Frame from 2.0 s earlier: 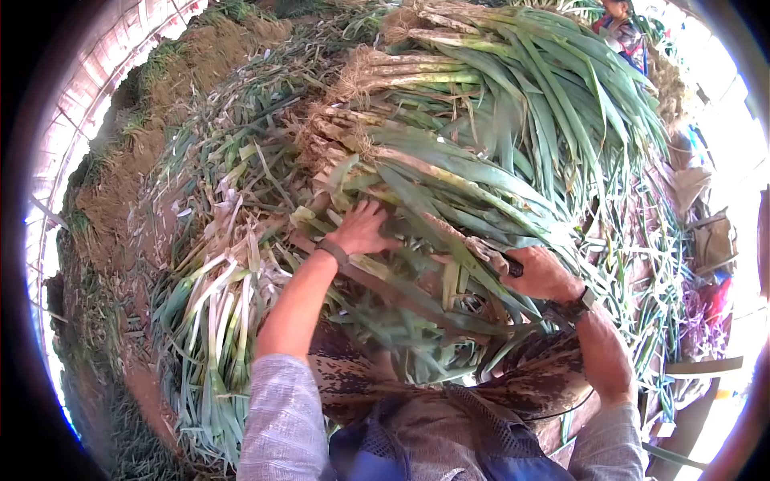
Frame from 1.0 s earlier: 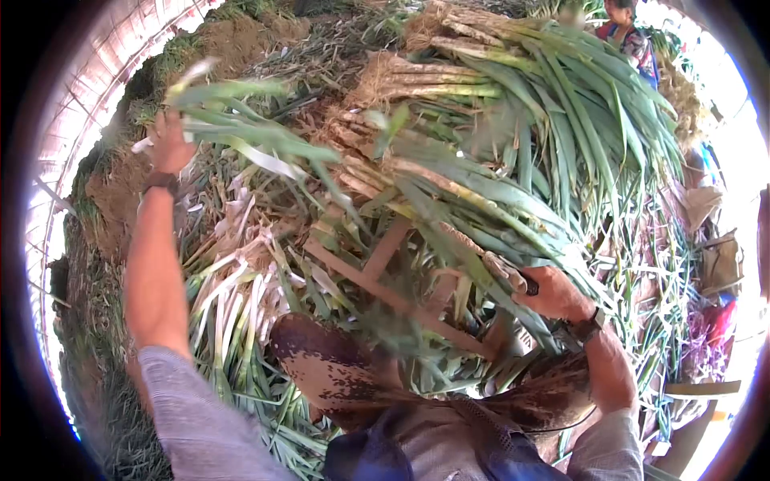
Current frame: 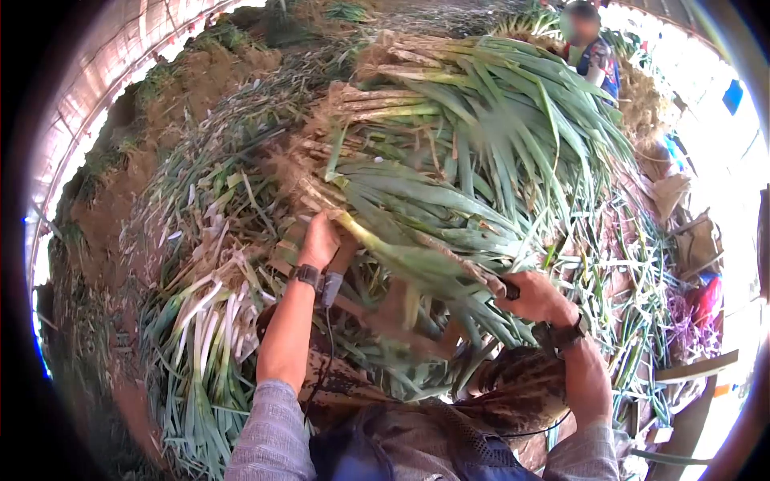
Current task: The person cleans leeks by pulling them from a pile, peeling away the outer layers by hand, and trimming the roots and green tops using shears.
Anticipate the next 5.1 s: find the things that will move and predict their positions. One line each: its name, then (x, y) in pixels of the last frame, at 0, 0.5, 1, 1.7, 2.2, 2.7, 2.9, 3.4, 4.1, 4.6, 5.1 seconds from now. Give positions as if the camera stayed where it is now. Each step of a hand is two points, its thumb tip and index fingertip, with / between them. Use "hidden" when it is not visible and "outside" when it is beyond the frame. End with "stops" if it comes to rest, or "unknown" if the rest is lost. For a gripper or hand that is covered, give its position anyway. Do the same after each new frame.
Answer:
muddy shears with black handles: (485, 278) (450, 307) (447, 307) (440, 305) (443, 319) (434, 313) (430, 312) (440, 272) (465, 289) (490, 272) (459, 229)
slender leek: (379, 247) (386, 276) (389, 286) (392, 291) (366, 286) (364, 287) (358, 290) (196, 198) hidden hidden hidden
thick leek: (357, 184) (357, 184) (357, 184) (357, 184) (357, 184) (357, 184) (357, 184) (357, 184) (356, 177) (408, 209) (406, 204)
left hand: (338, 206)/(350, 208) (359, 240)/(366, 241) (359, 250)/(359, 242) (363, 251)/(364, 243) (335, 237)/(334, 236) (326, 237)/(322, 239) (318, 236)/(317, 238) (259, 165)/(260, 171) (355, 179)/(355, 163) (412, 250)/(417, 235) (372, 205)/(376, 198)
right hand: (498, 296)/(504, 283) (468, 320)/(478, 308) (464, 318)/(473, 306) (458, 316)/(466, 304) (464, 327)/(469, 316) (452, 323)/(458, 312) (447, 319)/(454, 309) (451, 290)/(464, 289) (478, 297)/(489, 293) (499, 287)/(517, 290) (485, 239)/(489, 234)

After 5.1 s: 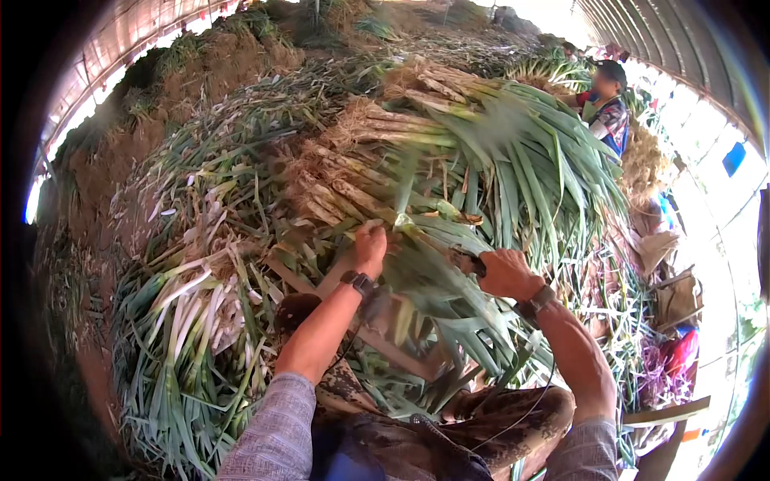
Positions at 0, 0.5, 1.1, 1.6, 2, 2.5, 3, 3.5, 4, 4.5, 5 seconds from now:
muddy shears with black handles: (462, 260) (461, 246) (488, 254) (494, 249) (502, 272) (518, 275) (526, 266) (487, 320) (456, 309) (461, 305) (449, 287)
thick leek: (409, 228) (409, 226) (421, 220) (426, 207) (433, 205) (433, 207) (434, 207) (404, 255) (402, 264) stops
left hand: (381, 224)/(385, 218) (382, 213)/(380, 211) (406, 206)/(409, 211) (414, 201)/(420, 209) (421, 202)/(421, 207) (423, 200)/(420, 203) (438, 210)/(433, 212) (403, 266)/(412, 275) (407, 273)/(412, 273) (413, 271)/(414, 274) (415, 269)/(412, 271)
right hand: (485, 272)/(489, 268) (480, 256)/(486, 253) (505, 265)/(509, 264) (511, 265)/(513, 262) (519, 289)/(522, 287) (531, 294)/(537, 291) (537, 295)/(544, 290) (498, 328)/(508, 330) (479, 320)/(483, 314) (484, 316)/(487, 311) (470, 299)/(476, 295)

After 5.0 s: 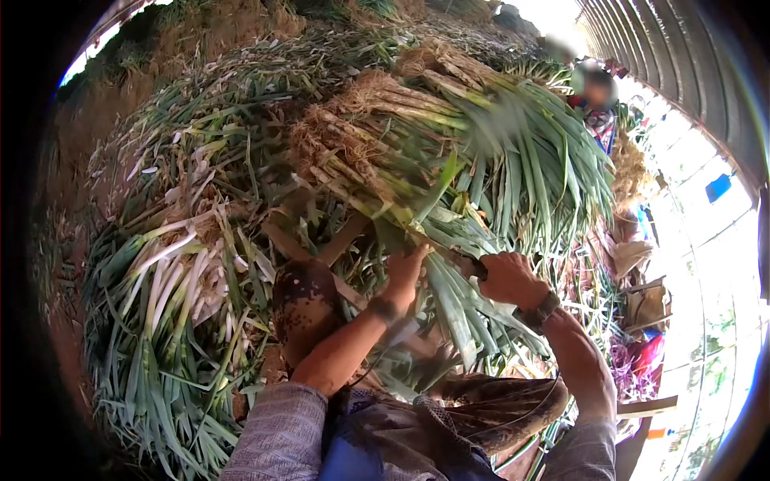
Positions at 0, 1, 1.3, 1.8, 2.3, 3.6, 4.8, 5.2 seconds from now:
muddy shears with black handles: (463, 262) (456, 245) (485, 286) (480, 274) (481, 280) (487, 292) (488, 290) (480, 270)
thick leek: (420, 237) (425, 238) (427, 242) (426, 236) (401, 217) (434, 251) (419, 234) (422, 232)
left hand: (427, 243)/(423, 245) (434, 247)/(429, 248) (435, 251)/(433, 253) (431, 246)/(430, 245) (392, 208)/(383, 209) (446, 261)/(440, 262) (398, 202)/(394, 192) (405, 196)/(407, 193)
right hand: (484, 275)/(488, 272) (476, 255)/(481, 256) (500, 297)/(504, 295) (492, 288)/(497, 286) (493, 295)/(500, 291) (506, 294)/(507, 296) (501, 300)/(508, 301) (493, 283)/(498, 282)

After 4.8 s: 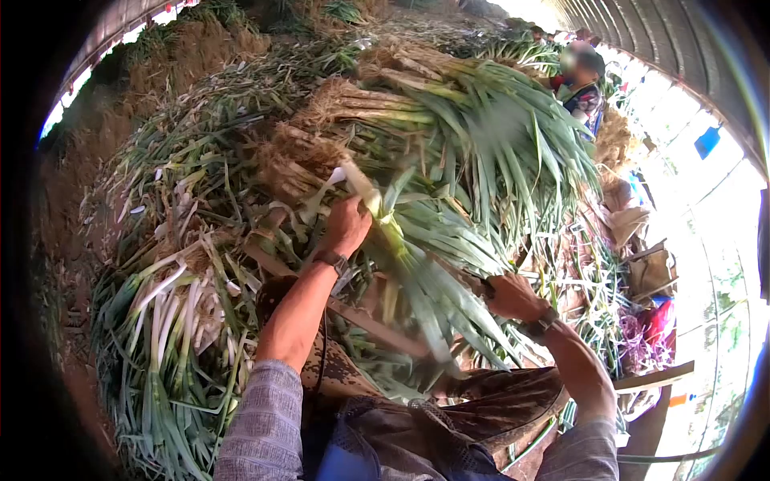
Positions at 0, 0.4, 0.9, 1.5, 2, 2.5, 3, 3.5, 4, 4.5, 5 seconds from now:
muddy shears with black handles: (470, 283) (459, 264) (457, 277) (476, 287) (490, 292) (487, 292) (482, 272) (460, 267) (441, 231) (435, 250) (447, 257)
thick leek: (392, 236) (396, 233) (420, 234) (440, 238) (441, 247) (439, 249) (427, 249) (399, 255) (400, 260) (386, 268) (385, 257)
left hand: (366, 207)/(362, 198) (374, 200)/(376, 196) (393, 195)/(399, 208) (409, 207)/(423, 213) (428, 240)/(431, 234) (445, 220)/(432, 215) (416, 181)/(426, 183) (384, 183)/(401, 185) (387, 204)/(392, 202) (373, 207)/(379, 209) (372, 190)/(374, 188)
right hand: (486, 291)/(493, 291) (473, 275)/(480, 274) (469, 285)/(475, 282) (481, 300)/(489, 296) (503, 305)/(506, 306) (499, 310)/(503, 306) (493, 291)/(498, 288) (474, 282)/(478, 275) (455, 247)/(454, 245) (450, 262)/(455, 258) (458, 269)/(461, 262)

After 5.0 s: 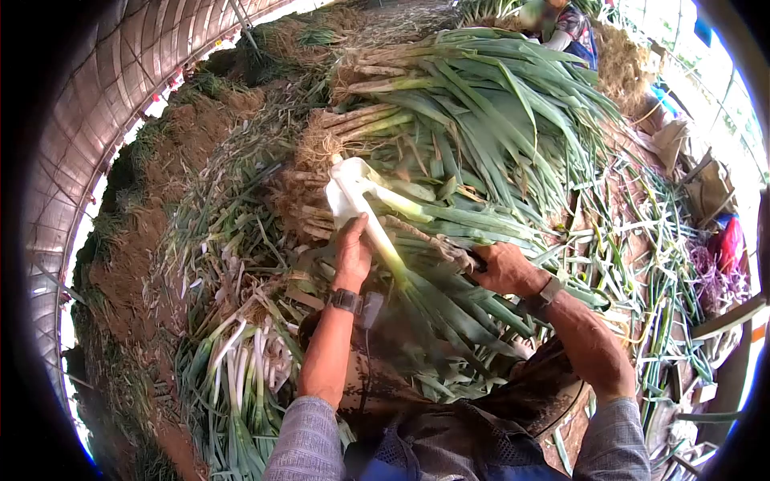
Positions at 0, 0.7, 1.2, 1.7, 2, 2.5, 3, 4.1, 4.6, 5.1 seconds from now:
muddy shears with black handles: (457, 255) (453, 293) (453, 283) (451, 255) (459, 256) (429, 262) (427, 262) (426, 296) (429, 319) (438, 252)
thick leek: (398, 272) (377, 270) (377, 265) (456, 306) (458, 306) (440, 294) (443, 299) (438, 298) (446, 319) (446, 275)
peeled leek sheath with long green leaf: (427, 213) (381, 222) (381, 221) (440, 214) (439, 215) (438, 216) (438, 216) (460, 220) (376, 203) hidden
left hand: (364, 214)/(369, 209) (338, 206)/(334, 209) (328, 202)/(336, 208) (418, 247)/(418, 245) (418, 247)/(415, 248) (395, 232)/(398, 235) (363, 207)/(377, 213) (368, 208)/(383, 207) (284, 176)/(292, 172) (429, 258)/(440, 253)
right hand: (471, 265)/(475, 255) (480, 296)/(482, 286) (478, 290)/(483, 283) (462, 261)/(474, 253) (468, 266)/(481, 262) (435, 272)/(438, 266) (433, 294)/(433, 286) (442, 305)/(440, 287) (454, 323)/(448, 307) (434, 270)/(432, 254)

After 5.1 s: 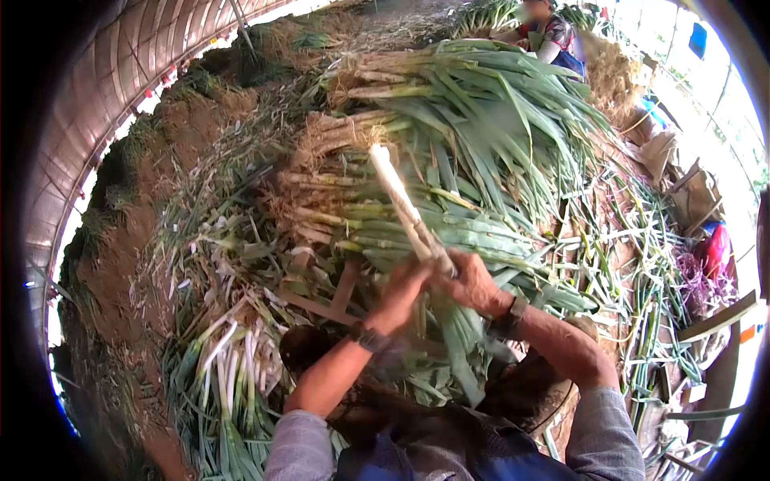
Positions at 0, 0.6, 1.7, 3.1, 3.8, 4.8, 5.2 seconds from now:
muddy shears with black handles: (438, 255) (448, 301) (462, 266) (473, 273) (438, 271) (470, 285) (466, 289)
thick leek: (440, 279) (320, 243) (198, 359) stops
medium leek: hidden hidden (355, 257) (411, 259) (431, 274) (382, 265) (390, 268)
left hand: (430, 261)/(439, 256) (257, 205)/(288, 206) (240, 282)/(243, 280) (384, 254)/(386, 246) (420, 284)/(422, 271) (345, 252)/(358, 248) (355, 259)/(371, 257)
right hand: (434, 272)/(431, 257) (463, 306)/(467, 290) (476, 281)/(481, 272) (490, 288)/(490, 273) (461, 280)/(460, 269) (488, 288)/(485, 280) (493, 295)/(485, 282)

